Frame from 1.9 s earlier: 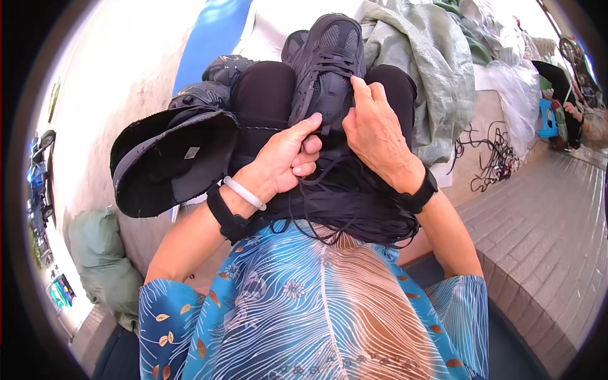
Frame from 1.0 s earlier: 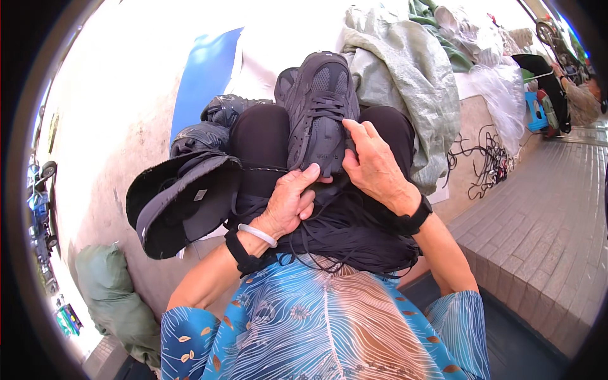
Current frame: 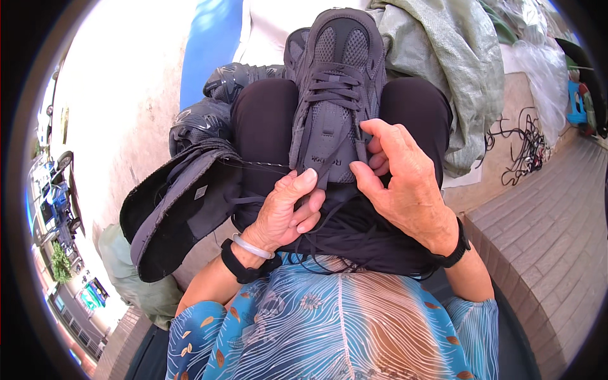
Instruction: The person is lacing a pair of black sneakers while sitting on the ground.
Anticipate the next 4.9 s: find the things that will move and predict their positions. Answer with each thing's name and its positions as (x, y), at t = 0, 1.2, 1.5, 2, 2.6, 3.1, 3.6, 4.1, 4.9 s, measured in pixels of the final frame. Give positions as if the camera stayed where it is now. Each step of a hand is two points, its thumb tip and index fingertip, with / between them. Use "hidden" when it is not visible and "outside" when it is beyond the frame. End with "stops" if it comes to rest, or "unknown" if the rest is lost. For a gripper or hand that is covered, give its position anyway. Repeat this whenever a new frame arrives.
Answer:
black shoelace: (336, 97) (318, 120) (319, 117) (290, 134) (334, 112) (334, 96) stops
left hand: (306, 167)/(321, 176) (327, 267)/(339, 263) (303, 281)/(303, 274) (70, 231)/(84, 247) (126, 221)/(130, 181) (296, 137)/(287, 121) (267, 104)/(266, 93) (259, 109)/(255, 98) (270, 169)/(277, 154)
right hand: (362, 165)/(365, 126) (323, 187)/(311, 172) (294, 135)/(269, 155) (404, 143)/(392, 145) (455, 124)/(453, 124) (372, 128)/(378, 116) (382, 123)/(392, 131) (462, 120)/(462, 118) (422, 165)/(422, 160)

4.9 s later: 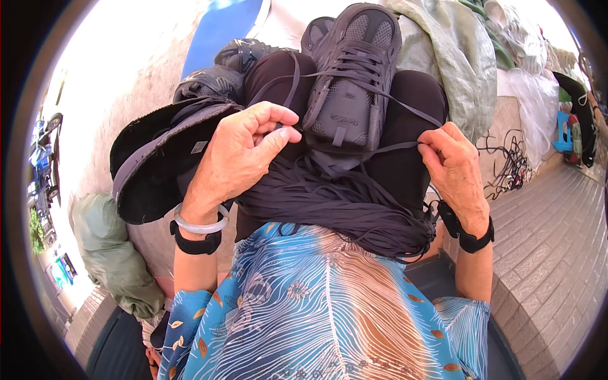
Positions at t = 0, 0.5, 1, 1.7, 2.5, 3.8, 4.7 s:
left hand: (286, 126)/(293, 116) (267, 117)/(259, 106) (273, 93)/(268, 90) (295, 100)/(304, 110) (307, 87)/(306, 93) (329, 69)/(321, 73) (322, 87)/(329, 67)
right hand: (422, 150)/(423, 145) (439, 144)/(441, 134) (415, 153)/(415, 144) (408, 143)/(409, 138) (395, 93)/(395, 94) (379, 94)/(388, 98) (392, 111)/(390, 87)

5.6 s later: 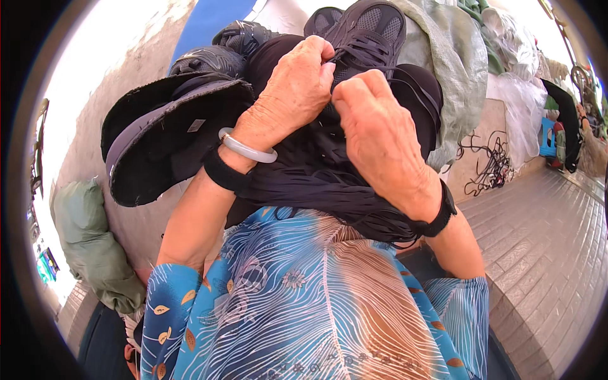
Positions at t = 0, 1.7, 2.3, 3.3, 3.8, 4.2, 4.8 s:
left hand: (332, 64)/(328, 52) (337, 76)/(331, 75) (331, 76)/(324, 76) (348, 76)/(352, 70) (354, 72)/(361, 61) (414, 174)/(429, 162) (394, 198)/(401, 178)
right hand: (349, 113)/(349, 105) (395, 110)/(393, 111) (365, 91)/(376, 89) (379, 88)/(385, 90) (391, 88)/(395, 89) (448, 86)/(429, 95) (402, 97)/(406, 99)

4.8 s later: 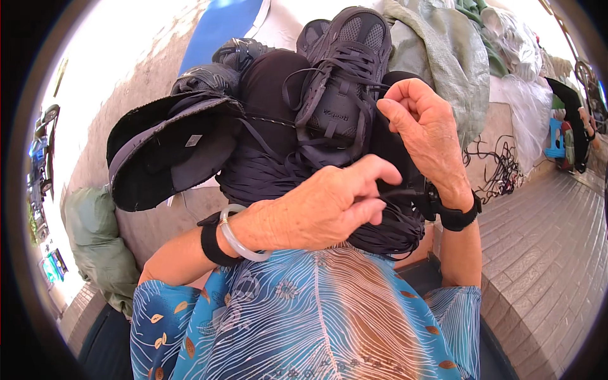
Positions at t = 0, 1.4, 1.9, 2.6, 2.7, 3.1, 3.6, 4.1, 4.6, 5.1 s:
black sneaker: (344, 84) (343, 78) (344, 72) (343, 68) (341, 67) (339, 67) (338, 40) (345, 74) stops
black shoelace: (350, 70) (348, 66) (348, 64) (343, 60) (341, 60) (338, 62) (283, 84) (332, 67) (320, 64) (335, 66)
left hand: (377, 206)/(385, 186) (331, 103)/(342, 112) (331, 86)/(339, 105) (334, 92)/(343, 107) (335, 95)/(342, 108) (341, 117)/(342, 115) (297, 129)/(307, 153) (281, 107)/(294, 147) (151, 195)/(203, 254) (130, 167)/(172, 255)
right hand: (383, 103)/(389, 105) (369, 91)/(368, 87) (364, 91)/(368, 92) (358, 83)/(355, 74) (358, 82)/(353, 72) (349, 89)/(346, 79) (280, 84)/(282, 86) outside unknown

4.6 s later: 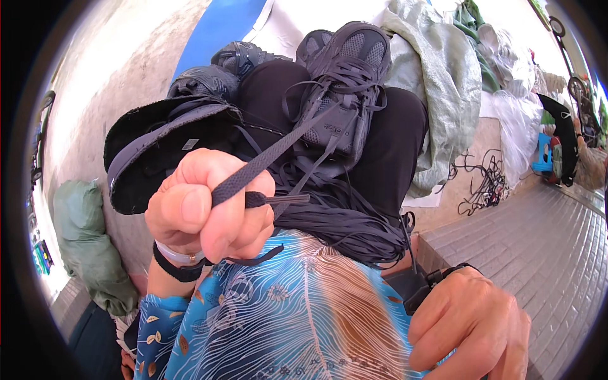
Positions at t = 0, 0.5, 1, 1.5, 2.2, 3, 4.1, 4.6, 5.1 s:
black shoelace: (340, 95) (345, 91) (343, 92) (353, 94) (348, 88) (349, 88) (352, 83) stops
left hand: (178, 205)/(220, 260) (159, 177)/(193, 261) unknown
right hand: outside (311, 197)/(305, 180) (546, 199)/(531, 207) (485, 169)/(484, 157) (372, 121)/(370, 115) (374, 108)/(375, 107) (369, 107)/(368, 103) (364, 108)/(365, 102) (361, 119)/(367, 112)

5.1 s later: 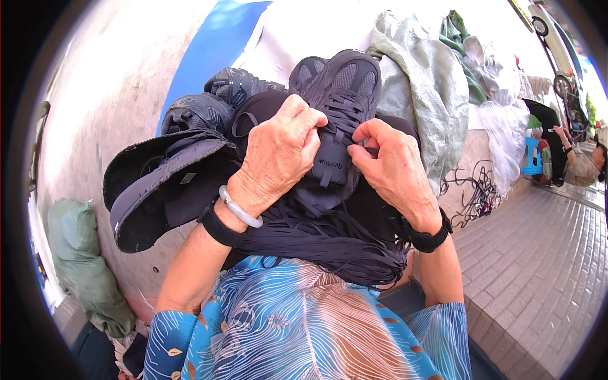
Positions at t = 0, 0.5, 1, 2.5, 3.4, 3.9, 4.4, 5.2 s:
left hand: (312, 129)/(320, 122) (309, 131)/(306, 123) (309, 129)/(309, 118) (324, 121)/(318, 132) (322, 130)/(317, 127) (310, 120)/(297, 121) (299, 120)/(283, 122) (321, 127)/(316, 120)
right hand: (356, 148)/(362, 140) (338, 140)/(341, 131) (334, 142)/(338, 143) (375, 147)/(381, 129) (454, 178)/(452, 169) (371, 152)/(372, 136) (375, 158)/(373, 152) (357, 140)/(361, 136)

